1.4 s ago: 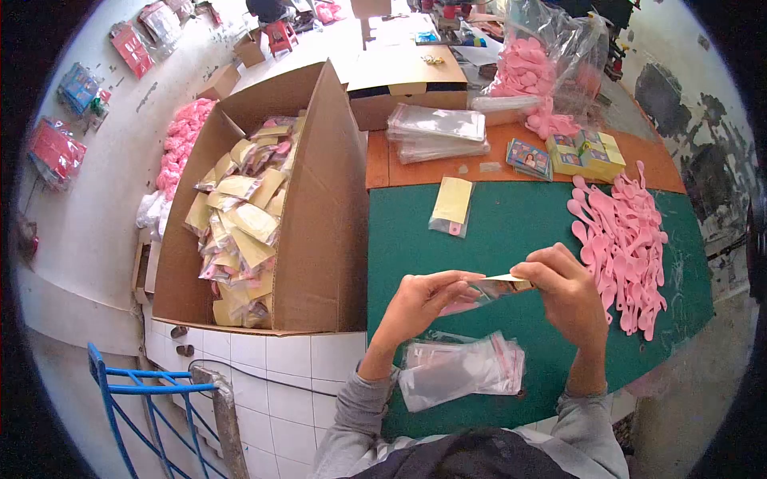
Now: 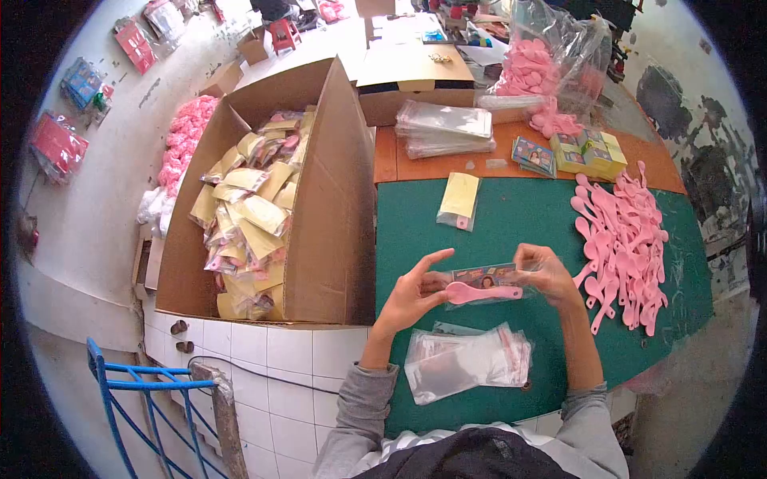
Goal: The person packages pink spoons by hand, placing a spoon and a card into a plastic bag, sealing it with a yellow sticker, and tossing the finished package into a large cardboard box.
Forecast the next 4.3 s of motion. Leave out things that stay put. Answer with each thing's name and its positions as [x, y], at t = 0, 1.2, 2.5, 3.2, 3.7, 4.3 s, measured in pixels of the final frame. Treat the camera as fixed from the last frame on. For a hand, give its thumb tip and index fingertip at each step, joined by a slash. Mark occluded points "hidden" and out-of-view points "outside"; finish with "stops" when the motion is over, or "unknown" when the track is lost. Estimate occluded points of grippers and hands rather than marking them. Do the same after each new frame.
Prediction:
clear plastic bag: [485, 285] [472, 272] [473, 276] [468, 274] stops
picture card with yellow back: [484, 279] [472, 261] [472, 266] [467, 267] stops
left hand: [454, 294]/[450, 250] [455, 307]/[449, 279] [460, 316]/[473, 315] [461, 313]/[454, 308] [457, 305]/[449, 302] [457, 300]/[441, 284]
right hand: [510, 277]/[514, 272] [466, 326]/[470, 318] [491, 311]/[493, 301] [492, 298]/[492, 299] [489, 296]/[495, 293] [492, 297]/[486, 279]

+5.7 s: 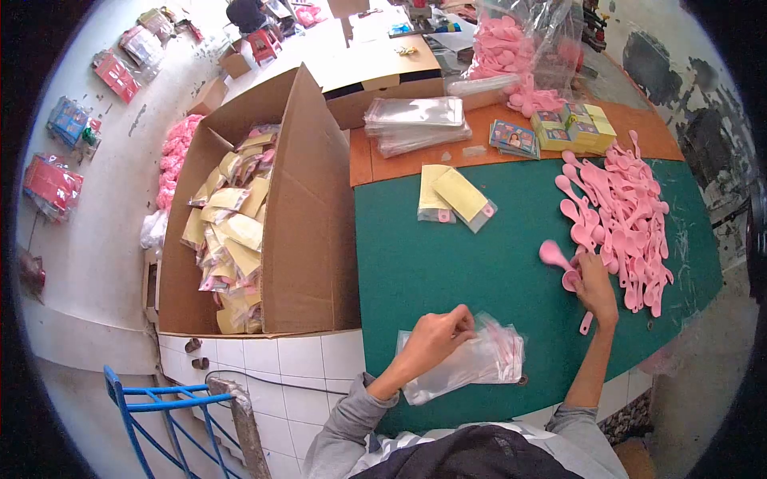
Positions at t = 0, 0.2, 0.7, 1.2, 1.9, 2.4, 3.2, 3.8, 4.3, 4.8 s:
clear plastic bag: [470, 351] [467, 352] [458, 336] [457, 349] [459, 347] [457, 345] [442, 318] [430, 315] [454, 305] [457, 318]
pink plastic spoon: [572, 279] [569, 278] [527, 286] [494, 313] [487, 330] [490, 324] [441, 328] [423, 331] [434, 320] [446, 331]
picture card with yellow back: hidden hidden hidden hidden hidden hidden [510, 135] [522, 135] [494, 264] [494, 297]
left hand: [474, 335]/[468, 325] [466, 331]/[474, 314] [461, 322]/[464, 309] [471, 334]/[465, 322] [473, 344]/[475, 321] [479, 333]/[481, 312] [434, 300]/[457, 298] [420, 300]/[446, 298] [436, 288]/[455, 288] [450, 301]/[460, 305]
right hand: [574, 276]/[578, 264] [574, 269]/[578, 261] [528, 285]/[527, 255] [505, 317]/[497, 305] [503, 331]/[493, 322] [510, 315]/[503, 297] [515, 132]/[525, 119] [540, 138]/[540, 129] [518, 248]/[500, 232] [527, 285]/[504, 270]

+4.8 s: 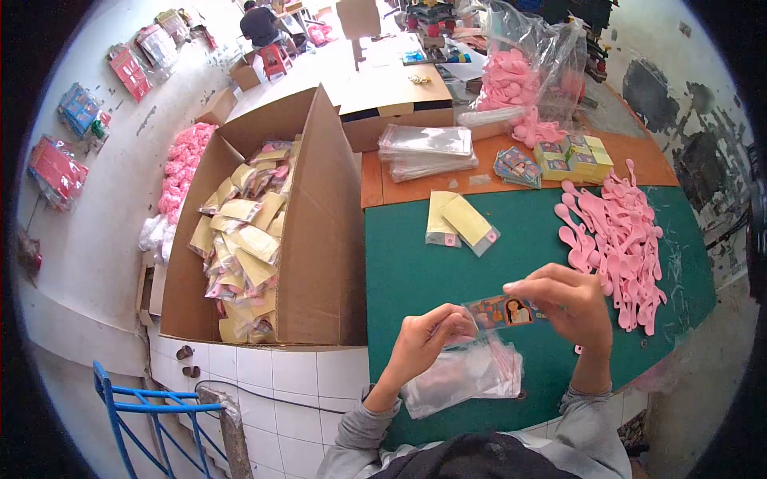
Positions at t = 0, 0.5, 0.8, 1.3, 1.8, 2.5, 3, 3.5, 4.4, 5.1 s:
clear plastic bag: [465, 332] [467, 330] [474, 335] [469, 337] [467, 322] [443, 303] [443, 312] [443, 307] [462, 302] [458, 292]
pink plastic spoon: [457, 342] [458, 342] [458, 338] [458, 332] [458, 327] [451, 318] [452, 318] [453, 318] [476, 313] [476, 309]
picture card with yellow back: [501, 311] [500, 321] [489, 327] [479, 312] [470, 300] [448, 279] [448, 288] [446, 285] [461, 285] [457, 285]
left hand: [459, 316]/[467, 321] [462, 321]/[472, 316] [475, 330]/[483, 306] [481, 315]/[462, 264] [438, 306]/[429, 275] [444, 316]/[424, 290] [440, 323]/[427, 289] [440, 316]/[439, 286] [452, 325]/[454, 313] [455, 314]/[445, 307]
right hand: [530, 301]/[511, 286] [524, 315]/[503, 303] [490, 329]/[494, 318] [494, 319]/[476, 312] [490, 302]/[494, 296] [467, 312]/[462, 296] [449, 340]/[452, 329] [466, 365]/[466, 357] [482, 319]/[487, 310] [482, 300]/[487, 297]

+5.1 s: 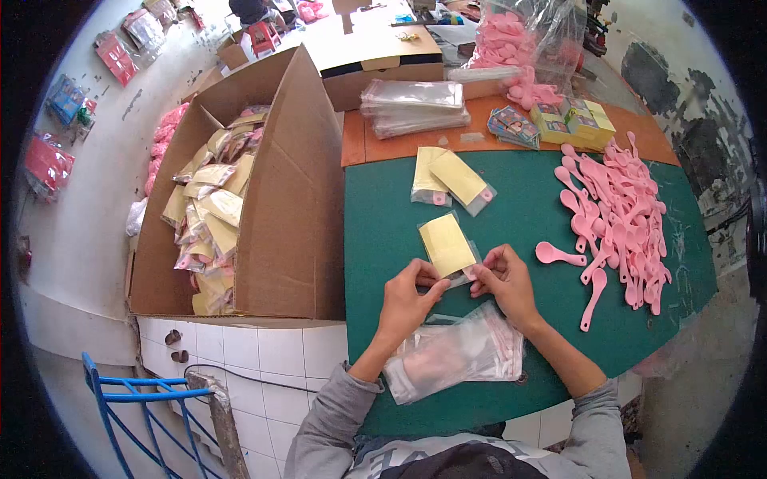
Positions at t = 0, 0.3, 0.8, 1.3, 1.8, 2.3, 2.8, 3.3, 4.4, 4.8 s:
clear plastic bag: [449, 249] [449, 250] [448, 248] [412, 176] stops
pink plastic spoon: [471, 272] [470, 272] [474, 273] [425, 203] stops
picture card with yellow back: [447, 244] [446, 244] [447, 241] [412, 170] stops
pink plastic spoon: [557, 255] [557, 255] [557, 255] [556, 255] [548, 235] [507, 272] [505, 278] [501, 271] [419, 193] [427, 208]
clear plastic bag: hidden hidden hidden [452, 350] [458, 331] [458, 329] [455, 326] [469, 293] [416, 196] [422, 203]
picture card with yellow back: hidden hidden hidden hidden hidden hidden hidden [519, 132] [510, 119] [496, 116]
left hand: [445, 281]/[434, 274] [443, 281]/[427, 268] [451, 278]/[453, 264] [463, 274]/[451, 251] [467, 305]/[464, 297] [468, 302]/[468, 273] [466, 303]/[464, 268] [474, 270]/[480, 277] [378, 150]/[404, 148] [413, 154]/[442, 154]
right hand: [477, 265]/[483, 262] [475, 268]/[475, 252] [478, 269]/[469, 253] [573, 267]/[572, 254] [566, 239]/[561, 222] [539, 259]/[544, 242] [534, 263]/[537, 247] [530, 247]/[542, 236] [522, 122]/[532, 110] [516, 125]/[510, 100]

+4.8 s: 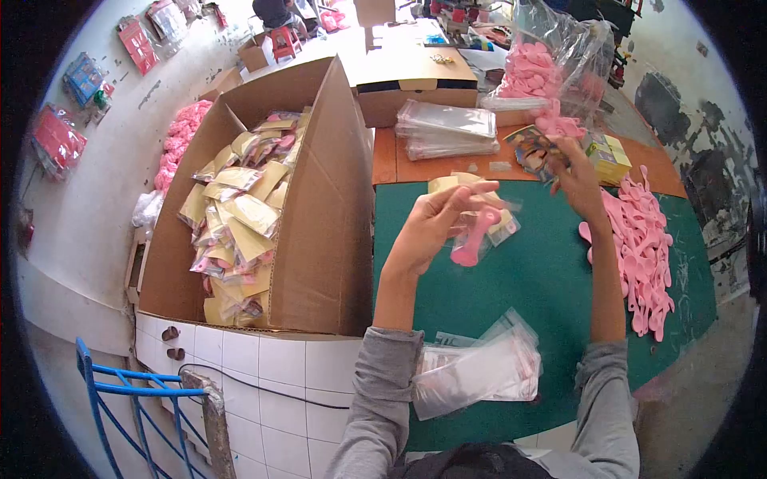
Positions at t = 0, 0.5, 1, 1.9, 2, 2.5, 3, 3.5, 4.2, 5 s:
pink plastic spoon: [475, 237] [494, 248] [488, 258] [485, 267] [482, 270] [456, 277] [467, 294] [488, 312] [502, 280] [495, 264]
clear plastic bag: [475, 234] [496, 240] [491, 247] [487, 253] [486, 255] [464, 269] [466, 285] [491, 300] [506, 271] [506, 264]
picture card with yellow back: [536, 152] [565, 188] [549, 204] [519, 237] [513, 241] [506, 262] [503, 277] [501, 289] [509, 266] [496, 256]
left hand: [467, 185]/[488, 185] [497, 196]/[505, 165] [498, 213]/[509, 188] [514, 226]/[522, 181] [514, 231]/[513, 179] [523, 243]/[510, 183] [534, 243]/[507, 194] [481, 287]/[479, 279] [476, 273]/[475, 254] [476, 260]/[478, 247]
right hand: [550, 161]/[546, 137] [592, 186]/[598, 172] [575, 195]/[577, 181] [534, 226]/[538, 214] [525, 233]/[530, 220] [505, 254]/[509, 246] [504, 277]/[498, 264] [514, 299]/[511, 288] [525, 278]/[526, 274] [537, 277]/[519, 264]

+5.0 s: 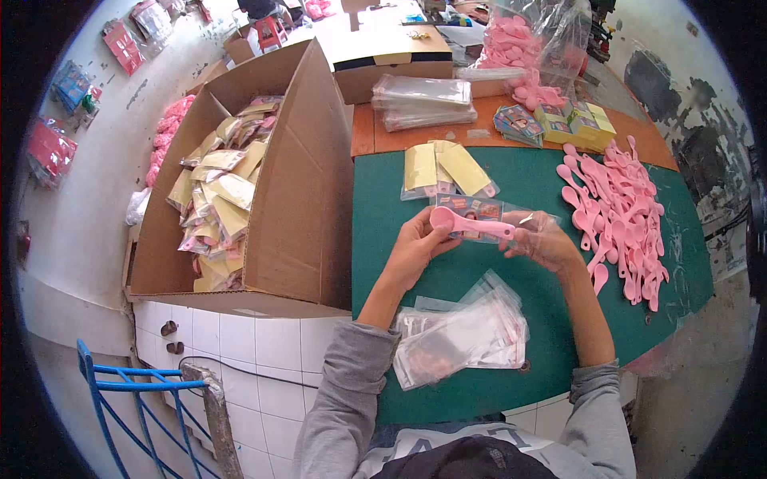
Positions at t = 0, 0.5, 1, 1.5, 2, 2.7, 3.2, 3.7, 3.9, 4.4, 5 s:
pink plastic spoon: [471, 224] [472, 269] [464, 274] [462, 273] [466, 268] [475, 279] [475, 278] [446, 211] stops
clear plastic bag: [482, 223] [465, 248] [461, 252] [459, 250] [459, 249] [462, 252] [461, 251] [444, 186] stops
picture card with yellow back: [471, 214] [463, 237] [459, 240] [458, 240] [458, 237] [460, 246] [459, 244] [444, 180] stops
clear plastic bag: hidden hidden hidden hidden hidden hidden [443, 330] [443, 330] [447, 328] [454, 311] [447, 320]
pink plastic spoon: hidden hidden hidden hidden hidden hidden hidden hidden [575, 277] [517, 250] [515, 267]
left hand: [450, 218]/[453, 208] [455, 276]/[433, 248] [449, 302]/[439, 259] [447, 287]/[453, 262] [444, 290]/[457, 281] [456, 287]/[450, 282] [455, 285]/[451, 266] [453, 253]/[444, 228] [471, 300]/[464, 281] [470, 281]/[471, 272] [477, 289]/[475, 264]
right hand: [514, 233]/[496, 223] [483, 286]/[482, 265] [463, 315]/[468, 302] [566, 267]/[560, 257] [480, 283]/[482, 272] [487, 270]/[491, 271] [489, 267]/[484, 258] [580, 244]/[591, 229] [576, 253]/[585, 247] [539, 263]/[540, 258] [539, 250]/[542, 252]

